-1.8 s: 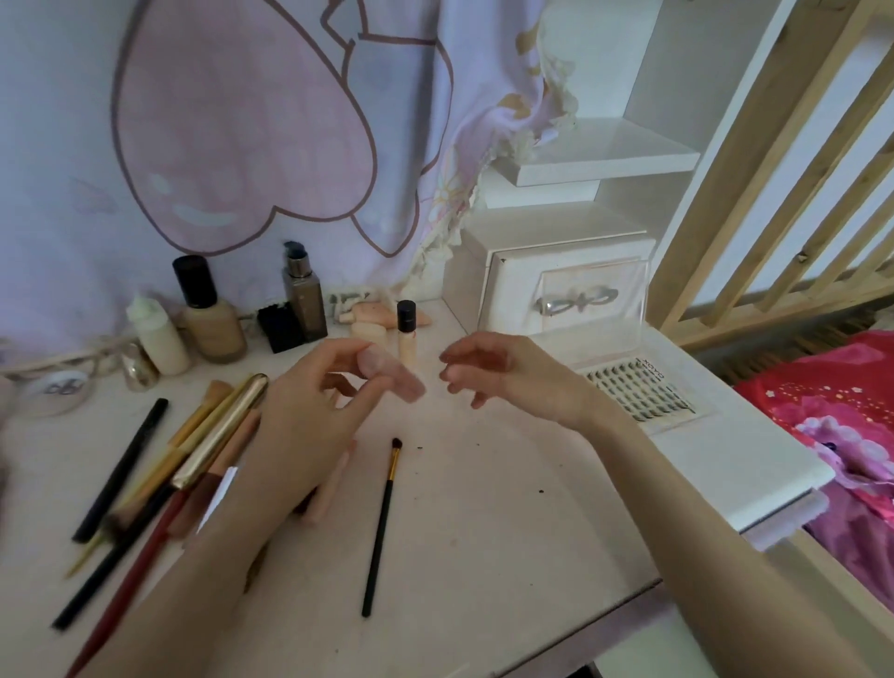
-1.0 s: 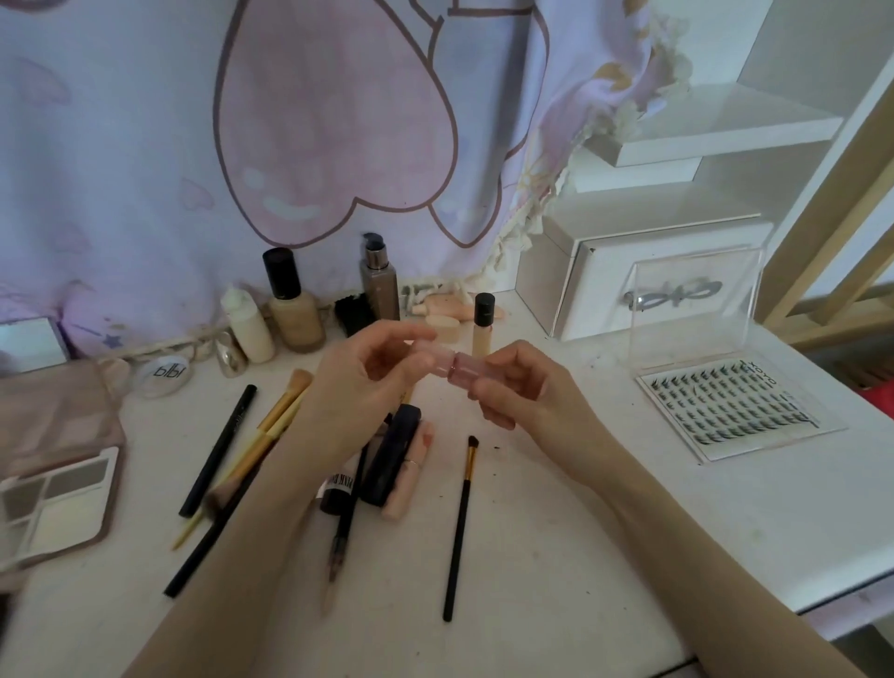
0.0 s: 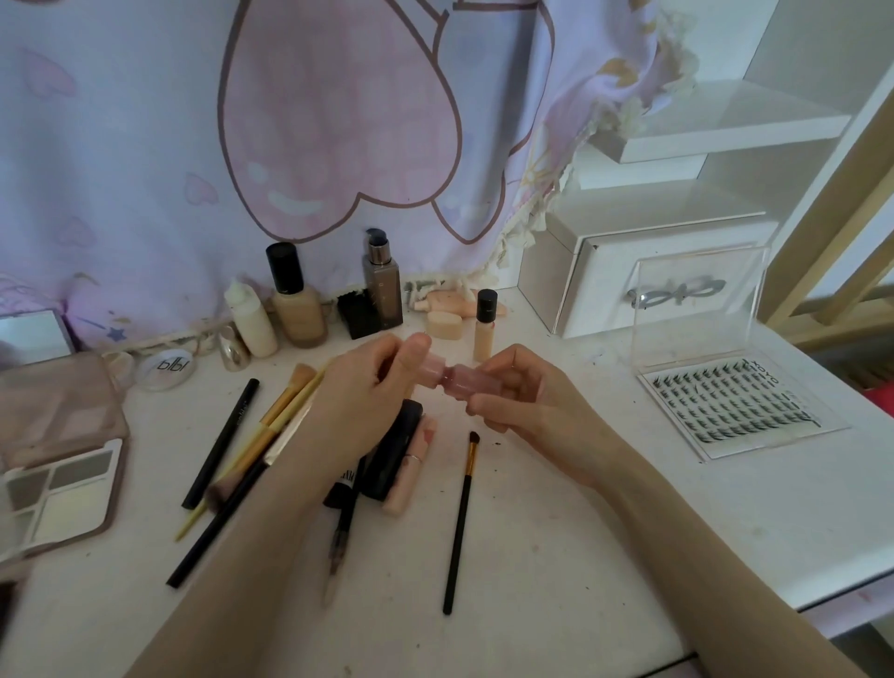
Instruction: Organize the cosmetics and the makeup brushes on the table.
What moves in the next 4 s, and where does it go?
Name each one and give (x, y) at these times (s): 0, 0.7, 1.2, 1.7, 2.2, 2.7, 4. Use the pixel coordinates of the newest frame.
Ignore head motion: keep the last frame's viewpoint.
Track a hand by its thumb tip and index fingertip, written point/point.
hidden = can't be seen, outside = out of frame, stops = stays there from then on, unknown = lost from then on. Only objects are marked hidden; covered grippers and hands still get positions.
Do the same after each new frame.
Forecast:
pink lip gloss bottle: (453, 377) (448, 381) (448, 384) (456, 360) (451, 380) (458, 368) (554, 316)
left hand: (432, 344)/(428, 358) (429, 335)/(412, 362) (437, 344)/(420, 361) (435, 347)/(438, 323) (423, 329)/(406, 365) (422, 335)/(428, 336) (418, 344)/(426, 317)
right hand: (464, 403)/(476, 383) (460, 407)/(477, 381) (458, 410)/(470, 380) (479, 378)/(482, 362) (463, 399)/(476, 368) (470, 389)/(476, 363) (531, 343)/(532, 330)

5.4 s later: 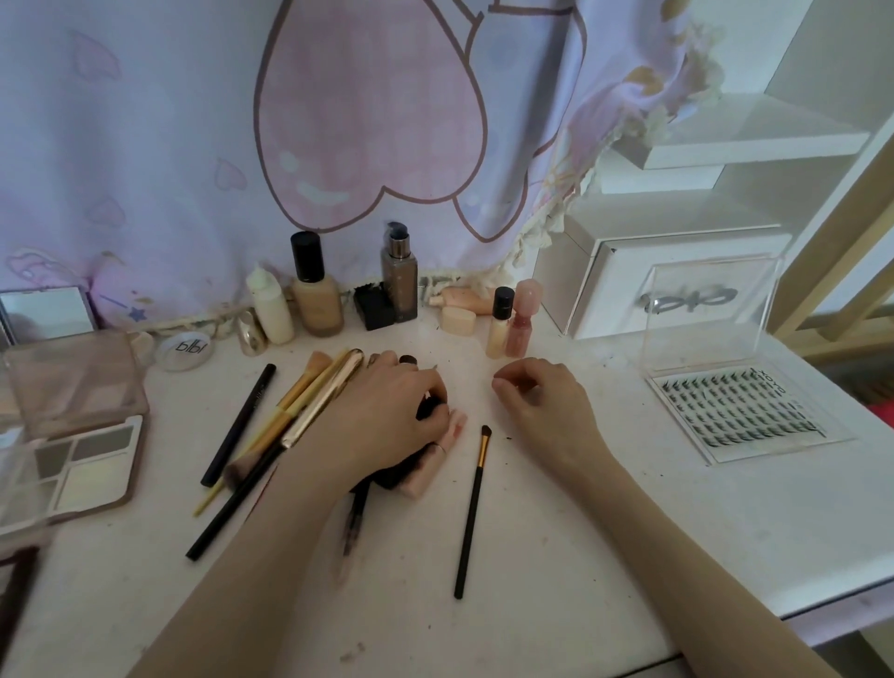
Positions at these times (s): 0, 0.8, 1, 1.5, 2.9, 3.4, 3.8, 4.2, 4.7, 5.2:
navy lipstick tube: (395, 472) (512, 396) (516, 398) (552, 363) (547, 326) stops
navy lipstick cap: (427, 407) (476, 356) (478, 361) (462, 341) (513, 359) (594, 333) (576, 338) stops
slim pink and silver lipstick: (453, 429) (453, 429) (453, 429) (453, 429) (453, 429) (453, 429) (453, 429) (453, 429) (484, 418) (504, 368)
peach lipstick cap: (423, 472) (423, 472) (423, 472) (423, 472) (423, 472) (423, 472) (423, 472) (423, 472) (454, 374) (532, 367)
left hand: (455, 390)/(452, 383) (470, 352)/(480, 323) (472, 358)/(487, 332) (446, 335)/(447, 317) (491, 365)/(503, 330) (473, 364)/(487, 336) (475, 373)/(486, 351) (501, 417)/(492, 377) (462, 348)/(448, 331) (485, 357)/(484, 360)
right hand: (497, 376)/(489, 380) (477, 387)/(470, 380) (477, 387)/(472, 379) (527, 364)/(524, 369) (502, 371)/(497, 345) (582, 345)/(580, 331) (571, 352)/(565, 335) (569, 358)/(576, 355) (518, 354)/(506, 367) (534, 357)/(518, 369)

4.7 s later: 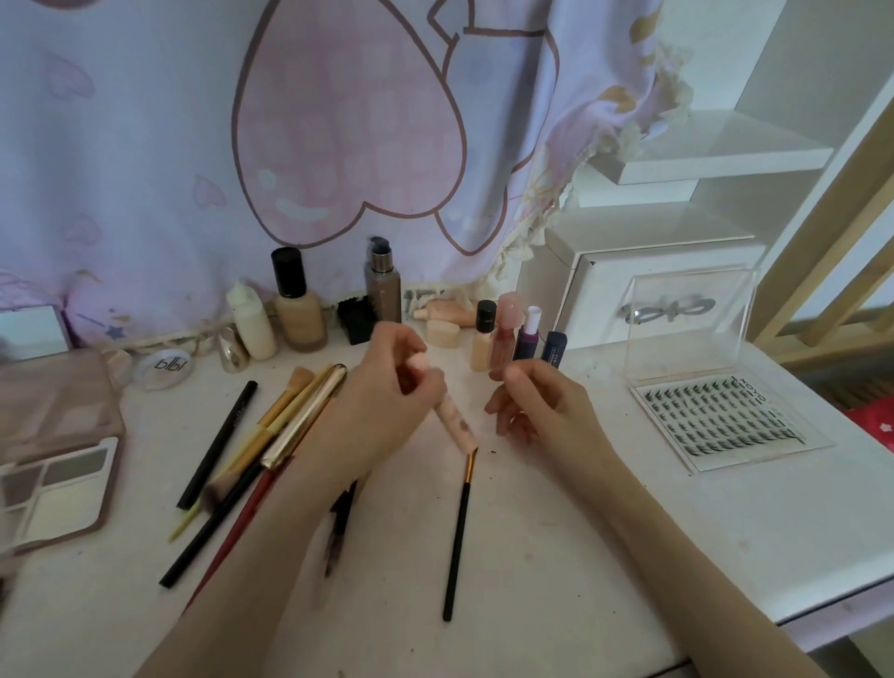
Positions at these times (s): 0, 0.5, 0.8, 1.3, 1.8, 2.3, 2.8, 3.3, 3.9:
slim pink and silver lipstick: (462, 435) (481, 384) (465, 385) (467, 381) (465, 387) (476, 386) (474, 353) (484, 358) (511, 364)
peach lipstick cap: (433, 390) (511, 382) (503, 381) (511, 384) (490, 404) (504, 406) (589, 352) (599, 361) (590, 358)
left hand: (444, 362)/(430, 346) (466, 371)/(466, 374) (482, 393)/(467, 375) (475, 386)/(465, 382) (481, 386)/(479, 375) (481, 374)/(478, 361) (457, 352)/(444, 347) (457, 359)/(448, 351) (494, 371)/(473, 372)
right hand: (500, 368)/(488, 381) (515, 370)/(499, 382) (511, 372)/(495, 380) (515, 365)/(500, 387) (472, 405)/(466, 408) (476, 406)/(473, 399) (575, 344)/(578, 317) (590, 353)/(599, 338) (497, 375)/(486, 373)

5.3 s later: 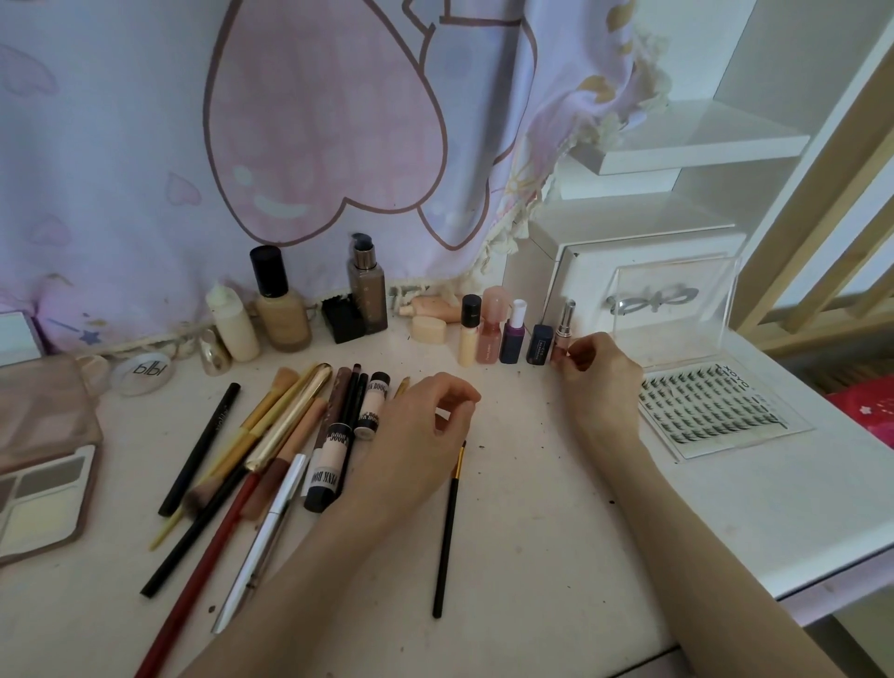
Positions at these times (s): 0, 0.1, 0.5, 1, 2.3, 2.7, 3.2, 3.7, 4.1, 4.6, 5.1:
pale pink lip tint with black ends: (372, 405) (372, 405) (372, 405) (372, 405) (372, 405) (372, 405) (372, 405) (360, 392) (360, 358) (386, 344) (395, 339)
left hand: (472, 397)/(485, 392) (472, 397)/(485, 394) (468, 395)/(483, 392) (472, 396)/(486, 393) (462, 394)/(472, 383) (369, 362)/(376, 348) (363, 380)/(371, 354) (347, 391)/(359, 357) (365, 363)/(374, 341) (380, 336)/(380, 336) (400, 363)/(402, 328)
right hand: (565, 350)/(567, 351) (570, 353)/(572, 351) (583, 366)/(585, 348) (575, 363)/(592, 359) (586, 338)/(601, 325) (481, 377)/(485, 369) (382, 377)/(391, 395) (351, 409)/(366, 388) (394, 360)/(383, 357) (416, 331)/(411, 362) (426, 318)/(430, 353)

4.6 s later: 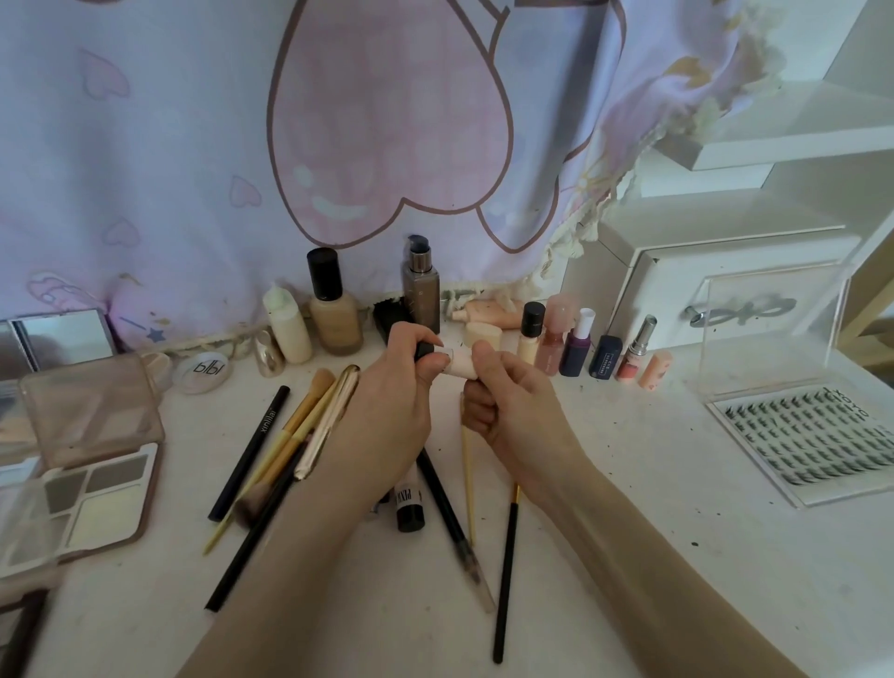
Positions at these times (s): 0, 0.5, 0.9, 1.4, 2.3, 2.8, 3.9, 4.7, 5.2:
pale pink lip tint with black ends: (455, 362) (465, 356) (458, 355) (432, 360) (425, 371) (508, 367) (534, 366) stops
pale pink lip tint with black ends: (408, 496) (408, 496) (408, 496) (408, 496) (408, 496) (408, 496) (408, 496) (433, 407) (417, 367)
left hand: (438, 346)/(438, 346) (459, 375)/(463, 339) (447, 357)/(444, 355) (408, 333)/(422, 327) (408, 332)/(420, 309) (419, 348)/(427, 310) (407, 395)/(416, 382) (437, 398)/(444, 351) (409, 318)/(409, 379)
right hand: (475, 341)/(469, 374) (489, 328)/(492, 366) (479, 337)/(462, 357) (450, 375)/(445, 362) (430, 399)/(425, 379) (512, 387)/(512, 374) (425, 428)/(447, 437) (449, 373)/(445, 411) (463, 340)/(454, 350)

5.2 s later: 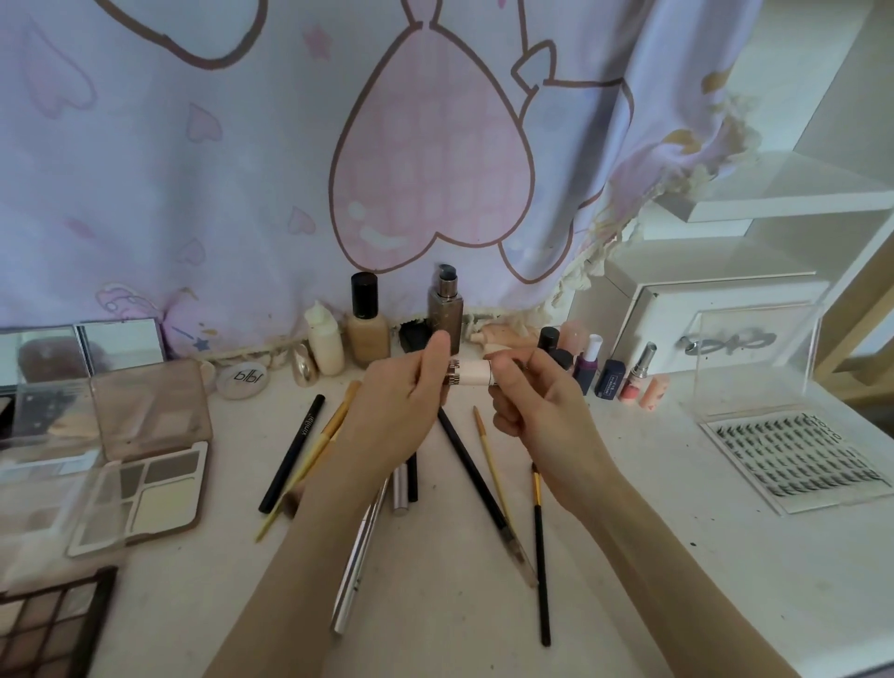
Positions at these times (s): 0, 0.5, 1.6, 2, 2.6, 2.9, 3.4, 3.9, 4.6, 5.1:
pale pink lip tint with black ends: (474, 372) (488, 379) (535, 363) (608, 379) (580, 378) stops
brown patterned pen with silver cap: (400, 488) (400, 488) (400, 488) (400, 488) (400, 488) (400, 488) (400, 488) (398, 418) (411, 414) (433, 389)
left hand: (454, 334)/(448, 388) (479, 355)/(478, 401) (499, 383)/(521, 379) (515, 423)/(523, 382) (524, 458)/(535, 413) (532, 453)/(538, 409) (354, 420)/(366, 402) (365, 424)/(376, 391) (361, 427)/(373, 377) (400, 414)/(399, 393)
right hand: (494, 356)/(485, 365) (511, 369)/(501, 354) (519, 381)/(518, 369) (580, 393)/(587, 393) (568, 393)/(567, 391) (584, 417)/(585, 404) (408, 435)/(424, 438) (392, 429)/(413, 430) (416, 405)/(435, 421) (458, 356)/(448, 384)

